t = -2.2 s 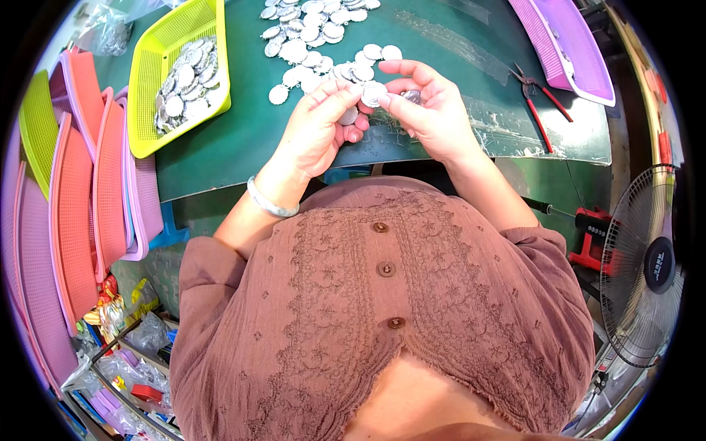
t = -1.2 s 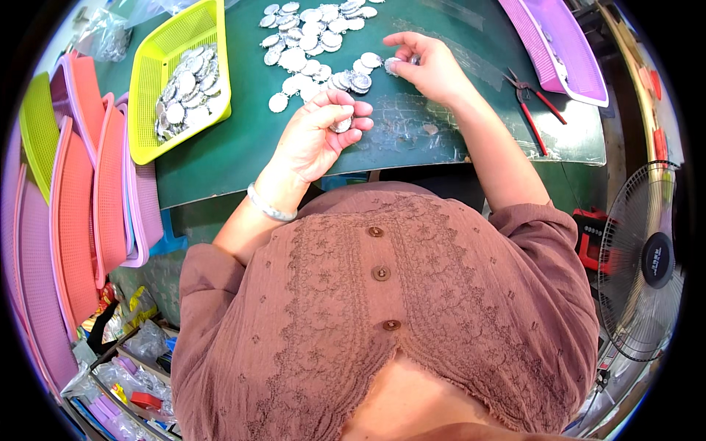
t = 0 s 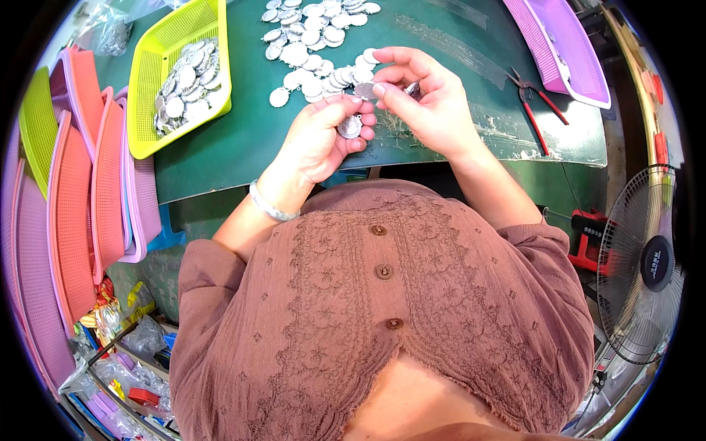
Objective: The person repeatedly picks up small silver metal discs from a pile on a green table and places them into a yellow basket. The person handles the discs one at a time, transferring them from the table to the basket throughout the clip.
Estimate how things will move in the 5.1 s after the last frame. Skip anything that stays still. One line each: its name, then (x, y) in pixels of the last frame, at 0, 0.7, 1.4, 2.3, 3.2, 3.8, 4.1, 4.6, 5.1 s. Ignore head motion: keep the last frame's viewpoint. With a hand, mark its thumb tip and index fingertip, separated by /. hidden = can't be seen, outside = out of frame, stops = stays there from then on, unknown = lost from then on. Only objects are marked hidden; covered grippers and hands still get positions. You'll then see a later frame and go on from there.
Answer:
handful of silver discs: (413, 90) (407, 76) (403, 64) hidden (403, 68) (395, 80) (389, 92) (399, 88) (393, 94)
silver metal disc: (366, 92) (346, 102) (338, 120) hidden hidden hidden hidden hidden hidden
silver metal disc: (371, 55) (371, 55) (375, 63) (362, 94) hidden hidden hidden hidden hidden
silver metal disc: hidden hidden hidden hidden (362, 77) (365, 91) (365, 89) (364, 95) (356, 92)
left hand: (351, 98)/(366, 104) (329, 92)/(361, 93) (340, 99)/(351, 94) (358, 102)/(370, 96) (357, 107)/(360, 105) (352, 102)/(355, 98) (353, 103)/(353, 99) (350, 98)/(351, 94) (350, 97)/(363, 90)
right hand: (381, 90)/(375, 61) (406, 65)/(387, 45) (385, 70)/(363, 31) (388, 93)/(374, 53) (380, 79)/(376, 48) (377, 86)/(366, 47) (370, 97)/(365, 59) (370, 92)/(370, 57) (362, 96)/(364, 61)

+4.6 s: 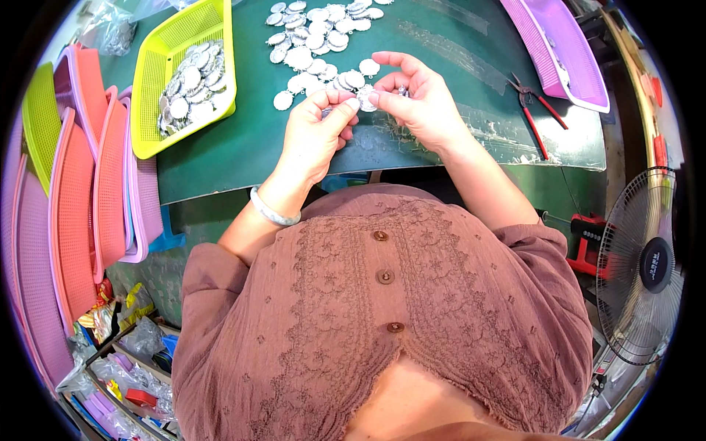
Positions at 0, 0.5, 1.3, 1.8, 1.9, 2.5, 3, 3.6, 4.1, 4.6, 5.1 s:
small stack of silver discs: hidden (349, 131) (340, 132) (340, 132) (340, 132) (350, 124) (365, 124) (371, 135) (382, 150) hidden hidden
handful of silver discs: (402, 93) (396, 98) hidden hidden hidden (417, 116) (433, 121) (439, 136) (443, 152) (576, 47) hidden
silver metal disc: (367, 99) (359, 96) (362, 108) (362, 109) (362, 109) (377, 97) (395, 95) (404, 106) (414, 120) (575, 41) hidden
left hand: (353, 103)/(354, 99) (353, 102)/(367, 95) (348, 102)/(366, 96) (350, 103)/(366, 100) (350, 103)/(366, 100) (361, 94)/(370, 101) (376, 93)/(389, 101) (386, 102)/(395, 114) (401, 117)/(406, 126) (202, 59)/(203, 44) (256, 170)/(256, 141)
right hand: (374, 96)/(373, 62) (366, 101)/(368, 66) (374, 99)/(370, 74) (377, 100)/(371, 82) (376, 101)/(371, 83) (395, 90)/(389, 76) (417, 89)/(402, 73) (425, 101)/(411, 88) (428, 120)/(417, 105) (578, 41)/(577, 36) (508, 28)/(511, 10)

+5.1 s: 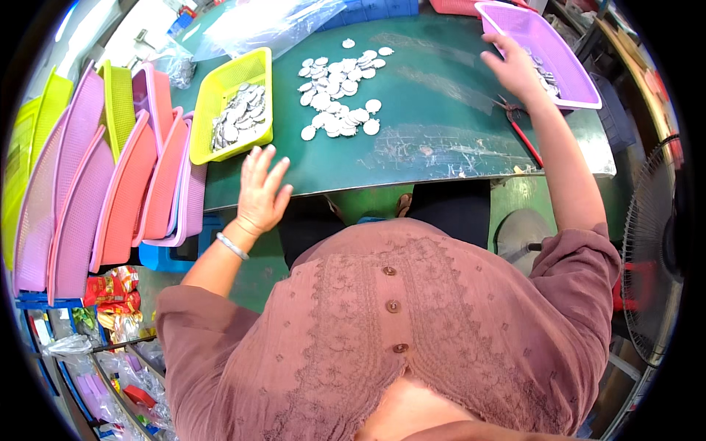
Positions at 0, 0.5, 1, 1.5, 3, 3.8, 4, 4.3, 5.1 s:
pile of silver metal discs: (339, 92) (339, 92) (337, 95) (351, 104) (348, 114) (329, 90) stops
silver metal disc: (308, 132) (308, 132) (308, 132) (308, 132) (316, 134) (340, 111) (343, 109) (344, 108) (344, 115)
left hand: (285, 187)/(286, 161) (295, 181)/(279, 151) (298, 185)/(280, 153) (292, 185)/(281, 152) (324, 155)/(320, 139) (331, 112)/(337, 112) (328, 108)/(344, 108) (326, 106)/(347, 108) (339, 114)/(340, 109)
right hand: (485, 53)/(486, 36) (375, 62)/(374, 39) (357, 81)/(346, 67) (308, 77)/(296, 57) (335, 101)/(313, 97) (347, 104)/(338, 83) (350, 100)/(343, 81) (351, 99)/(343, 80) (355, 104)/(349, 88)

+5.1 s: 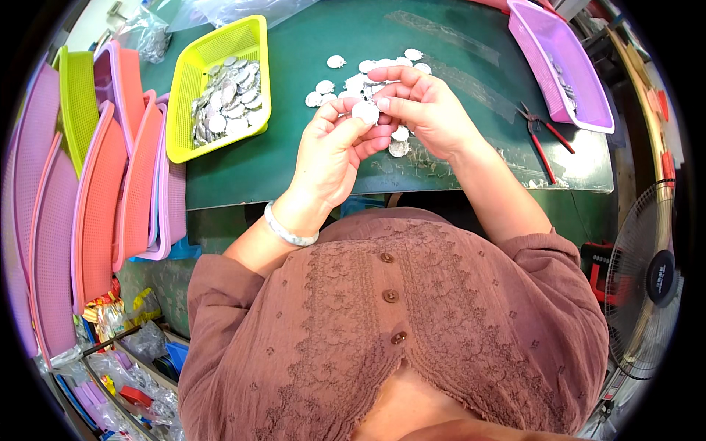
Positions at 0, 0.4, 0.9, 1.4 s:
silver metal disc: (365, 112) (368, 117) (354, 136) (361, 167)
left hand: (363, 113)/(362, 105) (364, 116)/(363, 111) (351, 138)/(353, 124) (378, 139)/(384, 140)
right hand: (382, 101)/(371, 78) (380, 104)/(370, 83) (408, 134)/(395, 103) (414, 115)/(411, 86)

